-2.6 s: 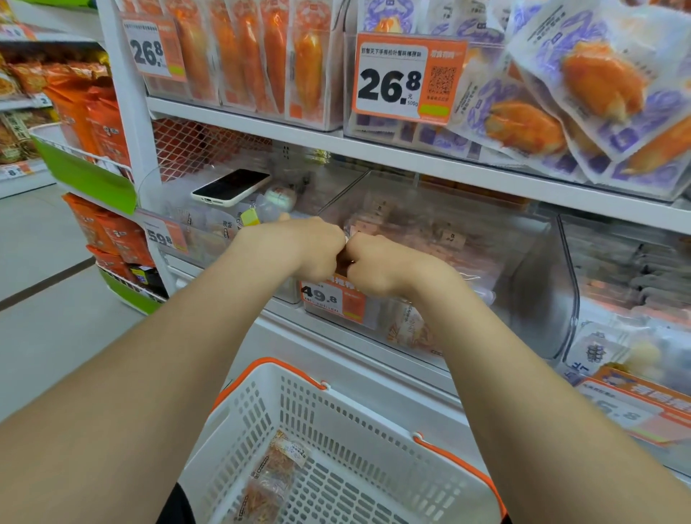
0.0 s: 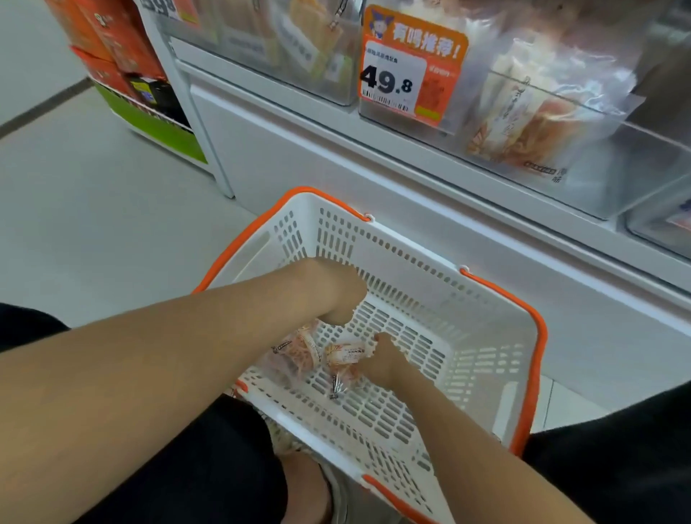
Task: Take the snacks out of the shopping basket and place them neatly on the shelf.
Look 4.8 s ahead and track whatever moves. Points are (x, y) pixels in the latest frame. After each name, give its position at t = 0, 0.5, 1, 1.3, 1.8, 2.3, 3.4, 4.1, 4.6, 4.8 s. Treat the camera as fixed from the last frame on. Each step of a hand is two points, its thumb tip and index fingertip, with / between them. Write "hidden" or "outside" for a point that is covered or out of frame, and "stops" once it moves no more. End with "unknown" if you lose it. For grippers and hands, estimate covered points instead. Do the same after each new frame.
clear snack packet with white label: (345, 360) (334, 368) (356, 276) (447, 192) outside (633, 93) (588, 158) (590, 151) stops
clear snack packet with white label: (297, 350) (297, 350) (297, 350) (297, 350) (297, 350) (297, 350) (297, 350) (297, 350) (303, 354) (316, 361)
right hand: (351, 366)/(378, 336) (326, 376)/(360, 351) (370, 265)/(369, 248) (466, 185)/(468, 144) outside outside/(674, 48) (685, 111)/(687, 108) (416, 291)/(416, 281) (365, 344)/(359, 346) (368, 339)/(364, 345)

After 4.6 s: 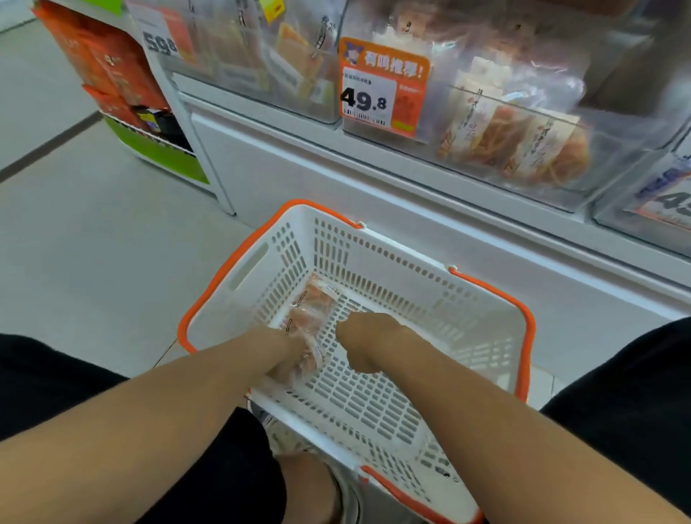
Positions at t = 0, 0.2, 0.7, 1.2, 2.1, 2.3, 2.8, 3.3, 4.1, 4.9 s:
clear snack packet with white label: (303, 358) (316, 363) (372, 312) (482, 235) (607, 34) (614, 15) (579, 55) (573, 76) (547, 109) (546, 108)
left hand: (284, 382)/(294, 347) (293, 361)/(307, 348) (365, 298)/(373, 297) (455, 190)/(444, 215) (544, 133)/(524, 82) (548, 129)/(514, 71) (536, 76)/(535, 48) (515, 72)/(536, 26) (544, 65)/(572, 73) (539, 99)/(547, 111)
right hand: (362, 344)/(356, 346) (365, 340)/(361, 346) (391, 290)/(390, 333) (456, 224)/(496, 188) (632, 41)/outside (648, 23)/outside (615, 50)/(588, 18) (627, 72)/(582, 41) (596, 89)/(573, 92) (614, 125)/(621, 133)

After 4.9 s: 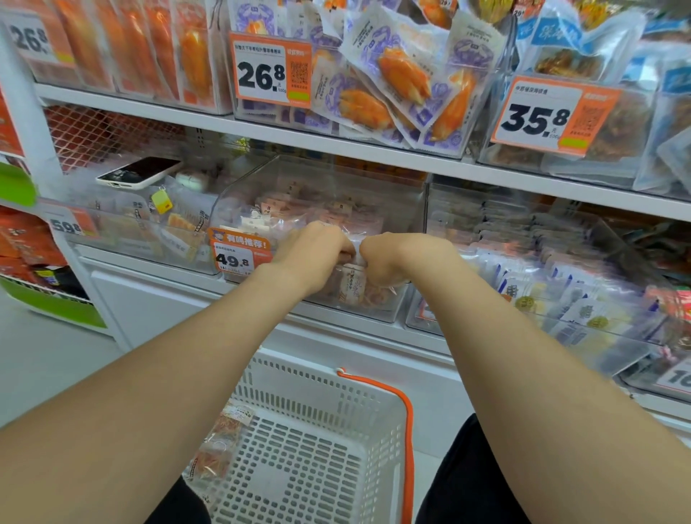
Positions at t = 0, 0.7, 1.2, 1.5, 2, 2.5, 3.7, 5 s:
clear snack packet with white label: (209, 463) (209, 463) (180, 518) (191, 523) (263, 407) (315, 271) (355, 253) (360, 248)
left hand: (344, 254)/(353, 260) (244, 381)/(241, 391) (188, 519)/(191, 485) outside/(197, 495) (247, 418)/(248, 396) (321, 325)/(328, 303) (357, 285)/(352, 232) (236, 388)/(239, 377)
right hand: (382, 269)/(382, 275) (294, 391)/(292, 389) (272, 438)/(263, 445) (264, 444)/(259, 451) (271, 408)/(304, 368) (318, 272)/(339, 247) (378, 250)/(372, 255) (285, 390)/(284, 388)

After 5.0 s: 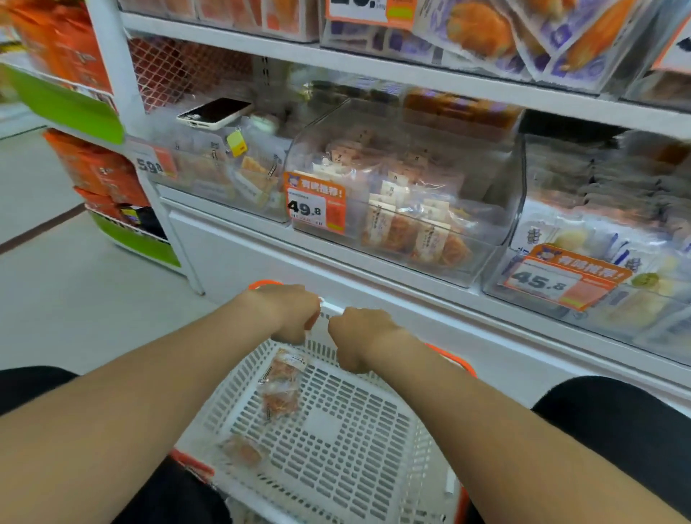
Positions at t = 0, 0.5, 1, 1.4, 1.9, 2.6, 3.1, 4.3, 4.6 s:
clear snack packet with white label: (284, 368) (284, 368) (289, 370) (299, 382) (363, 315) (446, 149) (451, 168) (439, 192) (441, 195)
left hand: (300, 335)/(302, 326) (270, 376)/(265, 375) (271, 388)/(261, 368) (278, 388)/(282, 384) (344, 325)/(345, 327) (404, 182)/(413, 175) (399, 188)/(407, 203) (419, 192)/(416, 185) (422, 189)/(429, 181)
right hand: (348, 343)/(349, 341) (339, 359)/(332, 359) (342, 362)/(337, 359) (349, 362)/(340, 360) (374, 327)/(385, 342) (480, 156)/(472, 138) (481, 177)/(467, 145) (470, 195)/(453, 186) (466, 198)/(464, 184)

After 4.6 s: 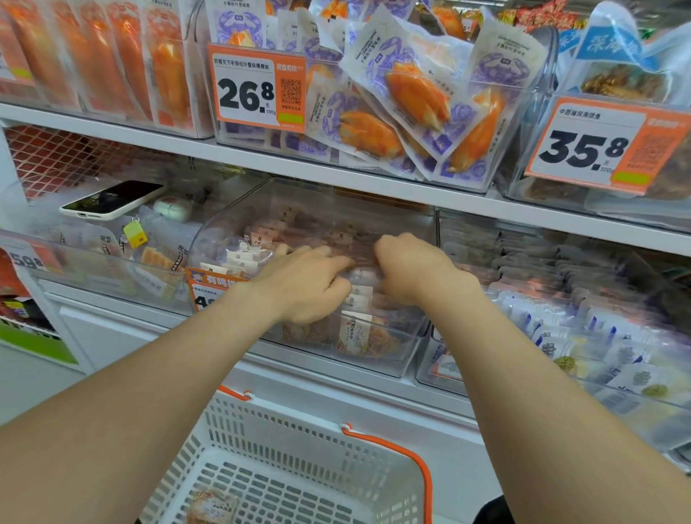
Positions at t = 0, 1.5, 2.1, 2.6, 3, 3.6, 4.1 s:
clear snack packet with white label: outside outside outside (282, 450) (336, 324) (379, 232) (374, 228)
left hand: (342, 276)/(352, 262) outside outside (269, 462)/(256, 427) (298, 328)/(311, 319) (331, 267)/(328, 271) (342, 269)/(341, 274)
right hand: (390, 280)/(385, 267) outside outside (300, 448)/(319, 472) (339, 332)/(346, 317) (398, 261)/(382, 224) (394, 241)/(380, 210)

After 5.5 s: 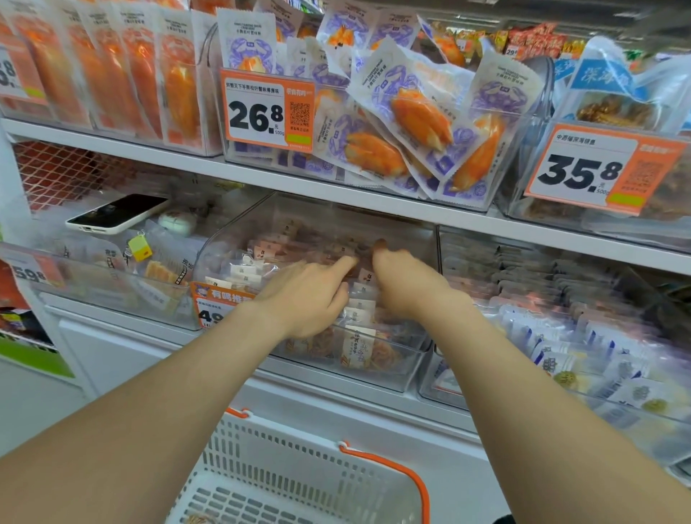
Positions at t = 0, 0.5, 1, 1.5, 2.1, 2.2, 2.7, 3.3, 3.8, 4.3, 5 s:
clear snack packet with white label: (367, 273) (357, 284) (367, 281) stops
clear snack packet with white label: (199, 520) (199, 520) (199, 520) outside outside outside (293, 472) (361, 248) (375, 252) (372, 265) (369, 266)
left hand: (344, 280)/(349, 264) (336, 282)/(337, 272) (268, 418)/(247, 428) outside outside/(220, 523) outside (304, 450)/(281, 485) (335, 276)/(334, 263) (341, 279)/(334, 281) (348, 282)/(336, 283) (347, 286)/(341, 283)
right hand: (393, 288)/(379, 274) (373, 290)/(373, 277) (294, 442)/(294, 439) outside (295, 513)/(288, 521) (295, 513)/(289, 518) (275, 481)/(309, 480) (392, 279)/(393, 255) (392, 272)/(387, 228) (395, 273)/(380, 256) (395, 280)/(376, 268)

